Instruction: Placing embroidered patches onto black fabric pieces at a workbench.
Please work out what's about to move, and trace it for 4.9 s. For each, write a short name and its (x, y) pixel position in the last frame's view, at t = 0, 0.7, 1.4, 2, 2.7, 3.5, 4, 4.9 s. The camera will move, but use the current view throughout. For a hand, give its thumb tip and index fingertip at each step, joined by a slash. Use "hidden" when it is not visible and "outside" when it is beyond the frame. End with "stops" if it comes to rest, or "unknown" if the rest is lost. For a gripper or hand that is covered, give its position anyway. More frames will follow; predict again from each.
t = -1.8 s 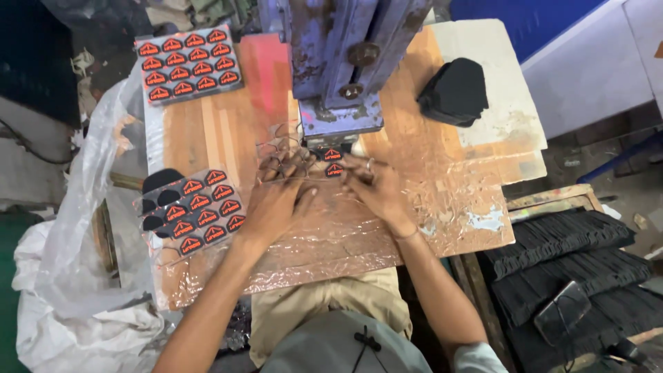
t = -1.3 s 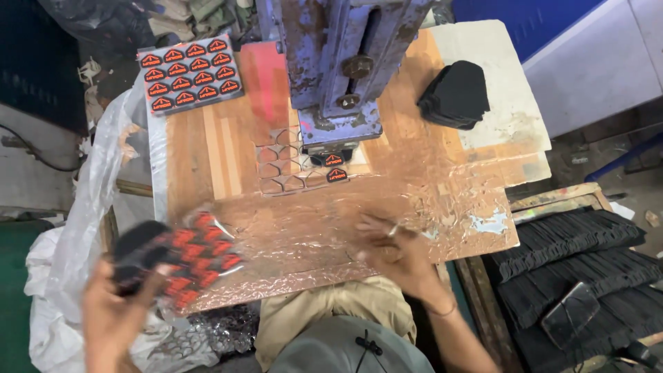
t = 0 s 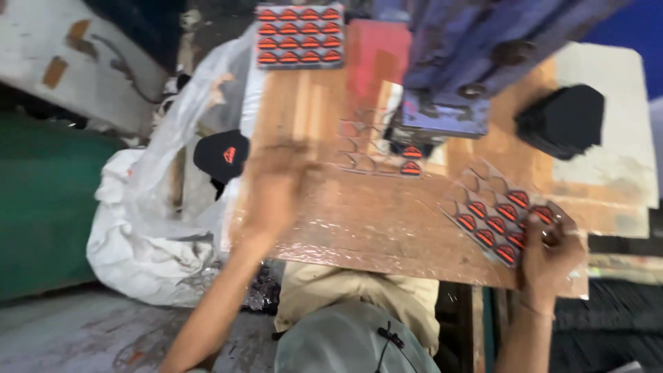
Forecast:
clear sheet with a few orange patches: (379, 144) (370, 143) (260, 168) (258, 177) (258, 177) (258, 177) (258, 177) (333, 250)
clear sheet with many orange patches: (497, 212) (521, 222) (521, 222) (521, 222) (572, 252) (428, 148) (430, 148) (441, 141)
black fabric piece: (406, 145) (403, 145) (274, 138) (273, 146) (273, 146) (273, 146) (273, 146) (342, 220)
black fabric piece: hidden (576, 117) (431, 188) (428, 149) (421, 143) stops
left hand: (313, 172)/(311, 151) (382, 163)/(400, 149) (324, 195)/(314, 155) (390, 182)/(393, 145) (386, 186)/(388, 150) (382, 178)/(385, 147) (385, 175)/(389, 144) (342, 221)/(328, 207)
right hand: (531, 215)/(543, 205) (550, 153)/(578, 128) (402, 252)/(422, 213) (413, 185)/(424, 153) (580, 266)/(585, 260) (448, 152)/(456, 133) (452, 151)/(459, 131) (387, 241)/(392, 227)

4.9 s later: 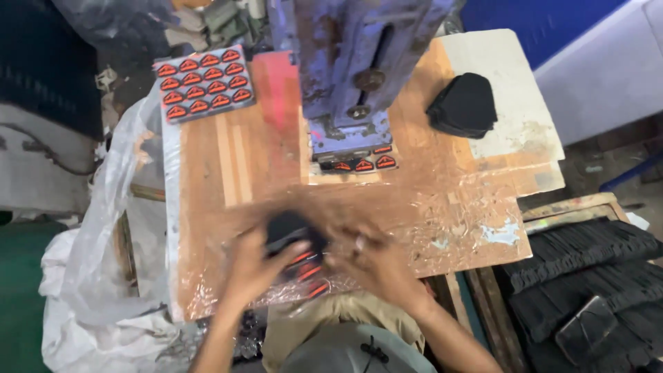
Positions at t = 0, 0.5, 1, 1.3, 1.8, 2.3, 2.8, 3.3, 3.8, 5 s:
clear sheet with a few orange patches: (290, 271) (299, 270) (419, 193) (446, 197) (467, 195) (467, 195) (467, 195) (467, 195) (476, 196) (304, 128)
clear sheet with many orange patches: (357, 162) (357, 162) (357, 162) (357, 162) (350, 150) (218, 193) (186, 201) stops
black fabric piece: (293, 238) (316, 199) (111, 219) hidden hidden hidden hidden hidden hidden hidden
black fabric piece: (340, 165) (340, 165) (340, 165) (340, 165) (338, 154) (194, 189) (162, 199) stops
black fabric piece: hidden hidden hidden hidden (463, 92) (478, 87) (333, 146) (338, 143) stops
left hand: (294, 240)/(278, 228) (317, 183)/(314, 184) (109, 219)/(92, 210) (229, 161)/(191, 127) (330, 148)/(303, 101) (205, 206)/(197, 197) (322, 181)/(305, 140) (331, 180)/(319, 140) (331, 184)/(326, 148) (327, 178)/(316, 141)
right hand: (339, 250)/(339, 235) (325, 280)/(327, 266) (458, 180)/(453, 173) (496, 181)/(494, 174) (461, 124)/(472, 93) (503, 114)/(499, 110) (341, 197)/(351, 152) (353, 182)/(353, 143) (479, 209)/(510, 200) (349, 151)/(352, 139)

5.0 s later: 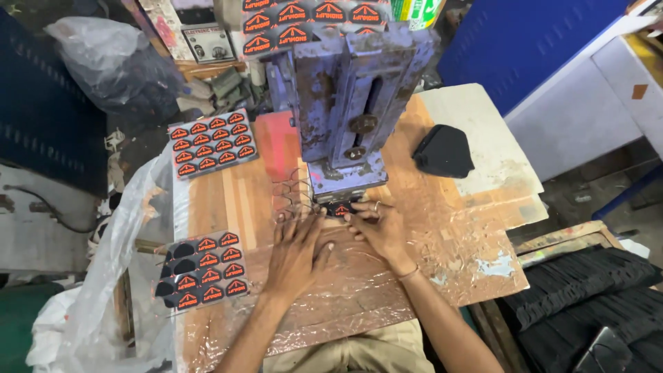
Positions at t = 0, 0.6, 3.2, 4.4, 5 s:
clear sheet with a few orange patches: (309, 199) (305, 205) (331, 200) (286, 217) (183, 251)
clear sheet with many orange patches: (202, 271) (202, 271) (440, 237) (441, 242) (441, 242)
black fabric piece: (338, 209) (338, 209) (338, 209) (310, 212) (195, 237)
black fabric piece: hidden hidden hidden (366, 240) (328, 211)
left hand: (330, 243)/(319, 209) (331, 246)/(323, 215) (213, 248)/(190, 230) (295, 242)/(307, 223) (322, 236)/(312, 205)
right hand: (349, 216)/(351, 205) (347, 219)/(348, 207) (466, 238)/(466, 226) (391, 274)/(391, 254) (341, 241)/(343, 209)

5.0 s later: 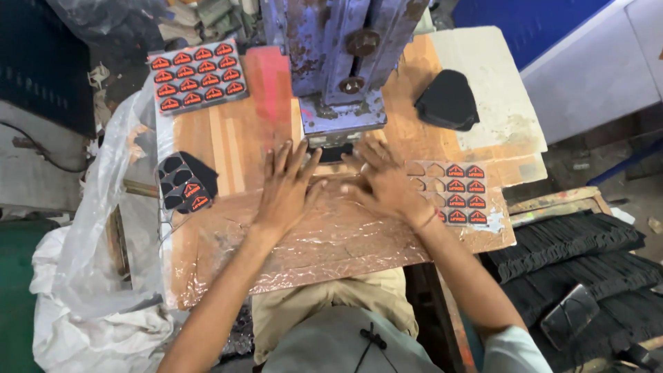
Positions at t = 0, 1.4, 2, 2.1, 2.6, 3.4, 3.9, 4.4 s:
clear sheet with a few orange patches: (178, 197) (178, 197) (178, 197) (178, 197) (178, 197) (178, 197) (225, 213) (287, 237)
clear sheet with many orange patches: (445, 193) (337, 175) (341, 145) (341, 145) (349, 140) (352, 144) (355, 131) (355, 131)
black fabric piece: (190, 181) (190, 181) (190, 181) (190, 181) (190, 181) (190, 181) (237, 203) (306, 213)
left hand: (323, 183)/(313, 150) (321, 188)/(319, 154) (314, 180)/(314, 153) (315, 179)/(308, 151) (318, 178)/(314, 150) (318, 180)/(317, 156) (238, 190)/(224, 174) (300, 184)/(297, 191)
right hand: (343, 188)/(346, 156) (374, 175)/(370, 148) (370, 133)/(370, 126) (370, 131)/(371, 127) (373, 131)/(375, 128) (375, 132)/(372, 119) (372, 207)/(369, 192) (312, 209)/(309, 200)

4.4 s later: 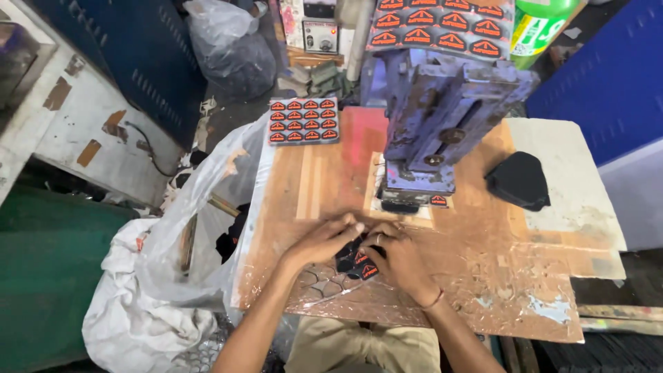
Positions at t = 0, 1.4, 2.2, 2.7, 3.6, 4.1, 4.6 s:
clear sheet with a few orange patches: (337, 276) (498, 265) (496, 270) (496, 270) (533, 295) (329, 219) (370, 191)
clear sheet with many orange patches: (425, 201) (423, 189) (274, 223) stops
black fabric piece: (400, 206) (400, 193) (257, 232) stops
black fabric piece: hidden hidden (489, 216) (394, 205) stops
left hand: (360, 230)/(354, 235) (405, 196)/(383, 148) (263, 260)/(244, 205) (380, 234)/(375, 198) (377, 239)/(381, 210) (375, 241)/(372, 229) (379, 241)/(378, 213)
right hand: (365, 255)/(365, 246) (541, 251)/(562, 243) (501, 256)/(495, 244) (390, 245)/(404, 208) (569, 309)/(577, 311) (365, 214)/(356, 199) (405, 206)/(408, 209)

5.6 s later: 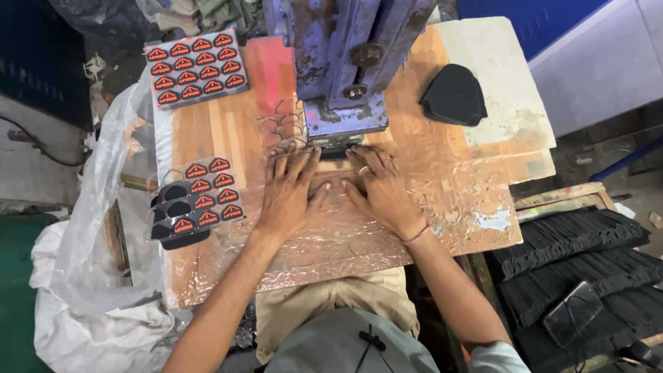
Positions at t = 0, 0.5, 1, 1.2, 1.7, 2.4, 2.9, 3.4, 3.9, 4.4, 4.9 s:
clear sheet with a few orange patches: (292, 133) (292, 133) (292, 133) (292, 133) (292, 133) (292, 133) (292, 133) (296, 123) (198, 189) (192, 202) (192, 202)
clear sheet with many orange patches: (197, 199) (197, 199) (197, 199) (178, 215) (328, 177) (436, 168) (442, 181) (455, 180) stops
black fabric piece: (180, 217) (180, 217) (180, 217) (153, 229) (297, 193) (289, 181) hidden hidden hidden hidden hidden
black fabric piece: (334, 152) (334, 152) (334, 152) (334, 152) (334, 152) (334, 152) (334, 152) (343, 141) (226, 178) (211, 194) (211, 194)
black fabric piece: hidden hidden hidden hidden hidden hidden hidden (463, 88) (391, 149) (334, 148) (335, 147)
left hand: (328, 185)/(315, 147) (329, 185)/(315, 148) (270, 195)/(237, 156) (175, 233)/(147, 214) (308, 200)/(288, 172) (289, 196)/(280, 172) (195, 191)/(154, 169) (318, 160)/(330, 144) (221, 226)/(229, 205) (325, 185)/(315, 148) (325, 185)/(316, 152)
right hand: (344, 183)/(349, 150) (344, 183)/(351, 148) (365, 205)/(366, 180) (376, 220)/(376, 197) (344, 191)/(342, 182) (448, 180)/(450, 170) (476, 181)/(487, 167) (469, 129)/(489, 97) (409, 194)/(410, 179) (346, 190)/(351, 149) (354, 183)/(357, 154)

